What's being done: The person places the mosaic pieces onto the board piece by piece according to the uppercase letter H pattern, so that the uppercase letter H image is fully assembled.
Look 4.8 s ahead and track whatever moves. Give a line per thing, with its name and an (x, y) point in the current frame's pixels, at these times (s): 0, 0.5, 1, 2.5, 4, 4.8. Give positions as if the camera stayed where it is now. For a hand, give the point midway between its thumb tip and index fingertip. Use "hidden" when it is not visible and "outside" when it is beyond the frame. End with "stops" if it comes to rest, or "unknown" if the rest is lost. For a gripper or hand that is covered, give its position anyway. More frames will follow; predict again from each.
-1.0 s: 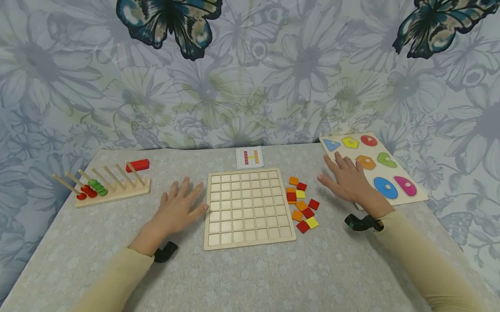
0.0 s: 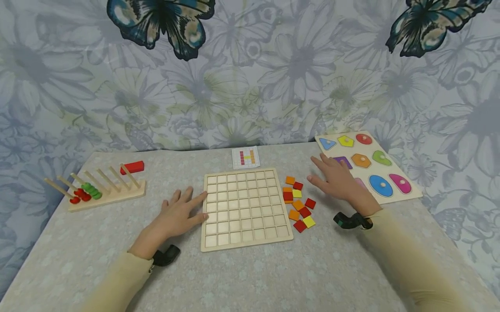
red square mosaic tile: (298, 185) (298, 185) (298, 185) (289, 179) (235, 178) (235, 181)
right hand: (303, 168) (293, 180) (291, 186) (283, 181) (230, 180) (229, 183)

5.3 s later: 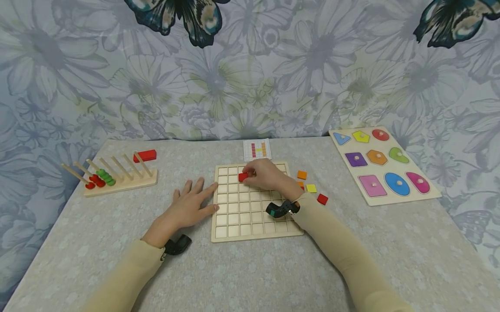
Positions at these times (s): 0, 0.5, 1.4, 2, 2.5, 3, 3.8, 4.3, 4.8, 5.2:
right hand: (237, 178) (236, 177) (237, 178) (237, 178) (240, 176) (274, 176) (293, 189) stops

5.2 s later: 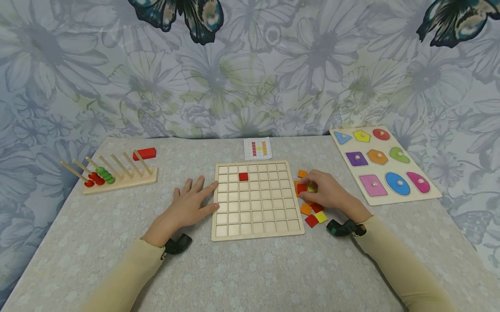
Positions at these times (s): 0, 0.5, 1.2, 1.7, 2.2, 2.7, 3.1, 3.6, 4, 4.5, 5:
red square mosaic tile: (302, 188) (302, 187) (300, 177) (284, 170) (263, 170) (247, 174) (248, 175) (245, 178) (244, 180) stops
right hand: (294, 190) (294, 188) (292, 179) (276, 172) (254, 173) (239, 177) (239, 177) (237, 179) (236, 181) stops

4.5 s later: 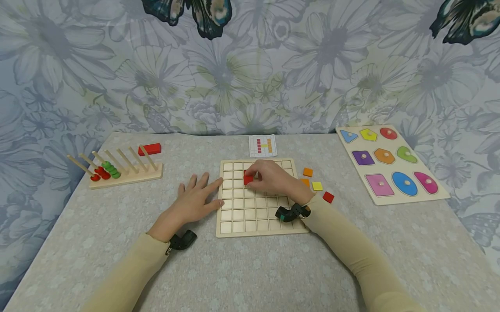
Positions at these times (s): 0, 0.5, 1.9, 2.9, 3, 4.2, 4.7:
right hand: (240, 181) (240, 182) (254, 177) (313, 195) (315, 196) (322, 200) (324, 194)

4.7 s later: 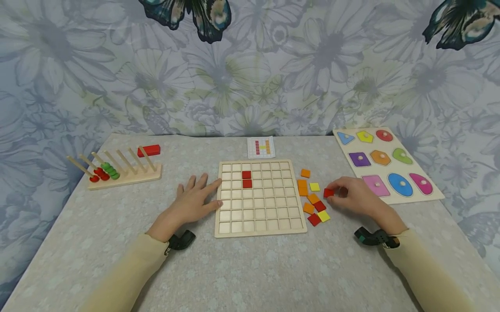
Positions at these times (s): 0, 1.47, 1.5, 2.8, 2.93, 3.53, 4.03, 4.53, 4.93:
red square mosaic tile: (329, 192) (263, 181) (261, 182) (247, 188) (247, 188) (248, 189) stops
right hand: (321, 195) (256, 184) (254, 184) (240, 190) stops

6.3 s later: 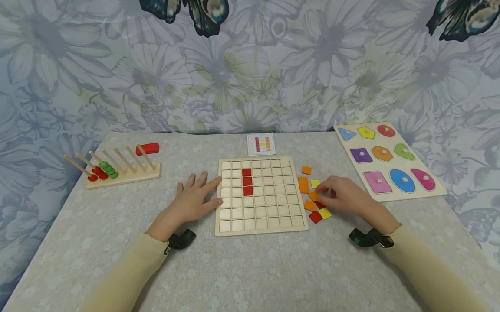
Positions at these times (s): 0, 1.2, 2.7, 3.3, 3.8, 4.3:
red square mosaic tile: (320, 205) (326, 200) (326, 195) (327, 193) (310, 189) (287, 190)
right hand: (310, 196) (319, 201) (319, 198) (320, 195) (303, 192) (279, 193)

